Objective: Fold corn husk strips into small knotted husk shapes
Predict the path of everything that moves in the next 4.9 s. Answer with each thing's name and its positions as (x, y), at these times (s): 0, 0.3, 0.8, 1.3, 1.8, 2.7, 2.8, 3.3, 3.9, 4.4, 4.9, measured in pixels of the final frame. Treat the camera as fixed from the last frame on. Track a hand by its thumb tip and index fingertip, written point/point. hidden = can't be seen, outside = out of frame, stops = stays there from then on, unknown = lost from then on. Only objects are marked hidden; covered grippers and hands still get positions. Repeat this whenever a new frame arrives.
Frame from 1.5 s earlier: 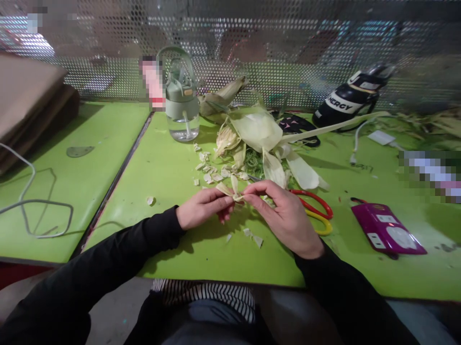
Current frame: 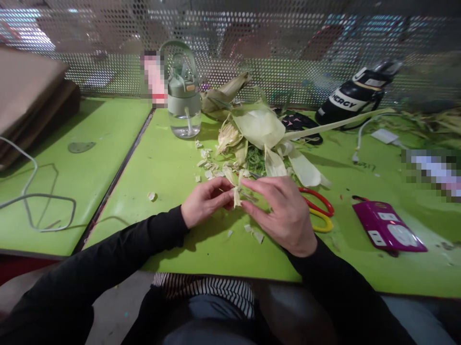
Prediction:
left hand: (241, 193)/(233, 193) (243, 195)/(232, 196) (239, 189)/(227, 190) (240, 197)/(233, 192) (240, 191)/(232, 190) (242, 192)/(229, 191) (244, 195)/(230, 192) (244, 210)/(232, 193) (246, 205)/(232, 194) (241, 197)/(229, 191) (239, 207)/(229, 199)
right hand: (241, 198)/(238, 181) (247, 198)/(242, 200) (247, 193)/(241, 186) (239, 196)/(237, 194) (244, 196)/(234, 191) (242, 204)/(230, 204) (242, 201)/(232, 201) (237, 194)/(247, 189) (238, 194)/(243, 194) (243, 191)/(239, 186) (237, 202)/(238, 200)

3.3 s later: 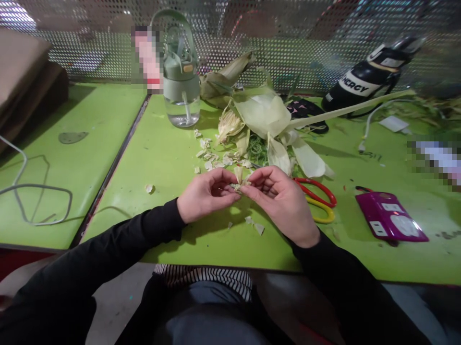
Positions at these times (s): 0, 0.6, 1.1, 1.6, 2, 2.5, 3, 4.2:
knotted pale corn husk strip: (238, 185) (238, 186) (237, 181) (235, 189) (234, 188) (241, 186) (240, 197) (241, 189)
left hand: (246, 202)/(233, 185) (248, 198)/(234, 186) (244, 189)/(231, 182) (240, 199)/(230, 190) (242, 198)/(230, 190) (247, 193)/(236, 193) (246, 191)/(237, 195) (248, 201)/(235, 183)
right hand: (239, 186)/(250, 181) (240, 186)/(245, 185) (245, 182)/(241, 177) (239, 194)/(240, 192) (243, 190)/(236, 185) (241, 188)/(238, 170) (240, 187)/(237, 190) (245, 191)/(247, 191)

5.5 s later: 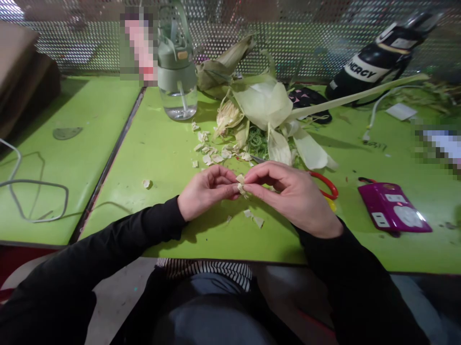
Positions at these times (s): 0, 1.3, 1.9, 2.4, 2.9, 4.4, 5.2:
left hand: (247, 191)/(234, 182) (246, 187)/(235, 180) (249, 188)/(236, 184) (247, 191)/(237, 181) (247, 190)/(237, 182) (245, 184)/(238, 175) (240, 179)/(232, 176)
right hand: (243, 184)/(245, 185) (243, 183)/(249, 184) (249, 182)/(245, 187) (243, 181)/(245, 180) (241, 183)/(244, 181) (246, 177)/(244, 176) (248, 177)/(243, 173)

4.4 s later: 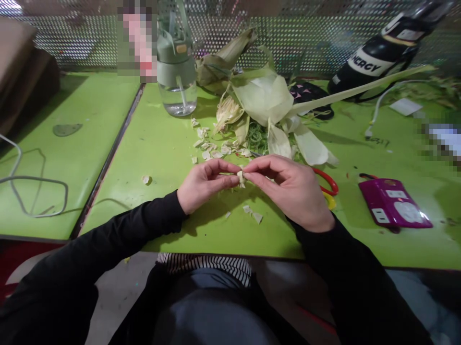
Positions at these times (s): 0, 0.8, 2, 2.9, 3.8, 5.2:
knotted pale corn husk strip: (241, 176) (240, 174) (241, 174) (246, 196) (237, 171) (239, 174)
left hand: (244, 179)/(237, 171) (239, 174)/(231, 171) (240, 171)/(230, 173) (244, 190)/(240, 190) (235, 166)/(227, 168) (241, 175)/(228, 168)
right hand: (245, 173)/(244, 172) (247, 172)/(243, 168) (251, 172)/(247, 174) (242, 177)/(246, 182) (243, 182)/(247, 172) (244, 175)/(239, 162)

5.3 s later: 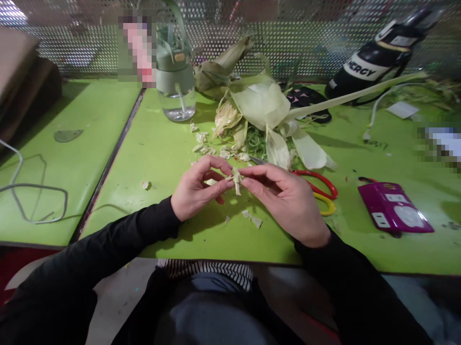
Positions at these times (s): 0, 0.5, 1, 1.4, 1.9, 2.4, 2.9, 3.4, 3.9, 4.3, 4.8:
knotted pale corn husk strip: (237, 179) (236, 178) (233, 178) (234, 183) (243, 188) (239, 191) (232, 179) (233, 182) (232, 184) (236, 190) (230, 178)
left hand: (239, 183)/(226, 174) (239, 183)/(230, 177) (241, 190)/(225, 181) (238, 192)/(228, 189) (240, 194)/(230, 192) (242, 202)/(237, 179) (239, 186)/(233, 173) (239, 195)/(234, 166) (240, 196)/(237, 182) (244, 203)/(240, 188) (241, 185)/(234, 173)
right hand: (241, 180)/(236, 170) (241, 182)/(231, 173) (238, 181)/(237, 179) (234, 181)/(233, 182) (243, 173)/(245, 181) (237, 181)/(245, 174) (239, 178)/(232, 172) (242, 181)/(241, 185) (241, 183)/(244, 189) (240, 184)/(243, 192) (233, 186)/(240, 197)

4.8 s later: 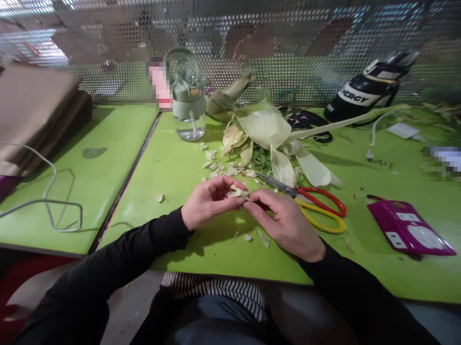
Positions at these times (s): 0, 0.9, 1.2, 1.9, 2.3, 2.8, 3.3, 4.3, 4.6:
knotted pale corn husk strip: (239, 194) (242, 199) (243, 195) (239, 199) (240, 198) (246, 223) (244, 228) (237, 202) (237, 209)
left hand: (249, 201)/(242, 190) (242, 202)/(242, 193) (246, 200)/(246, 190) (246, 202)/(245, 193) (247, 200)/(245, 192) (250, 215)/(246, 217) (249, 233)/(246, 226) (251, 210)/(245, 199) (252, 218)/(244, 207)
right hand: (242, 202)/(248, 212) (239, 206)/(244, 205) (246, 200)/(246, 201) (243, 208)/(245, 216) (243, 210)/(244, 218) (245, 210)/(241, 213) (241, 211)/(241, 218) (248, 200)/(253, 212) (248, 201)/(254, 216)

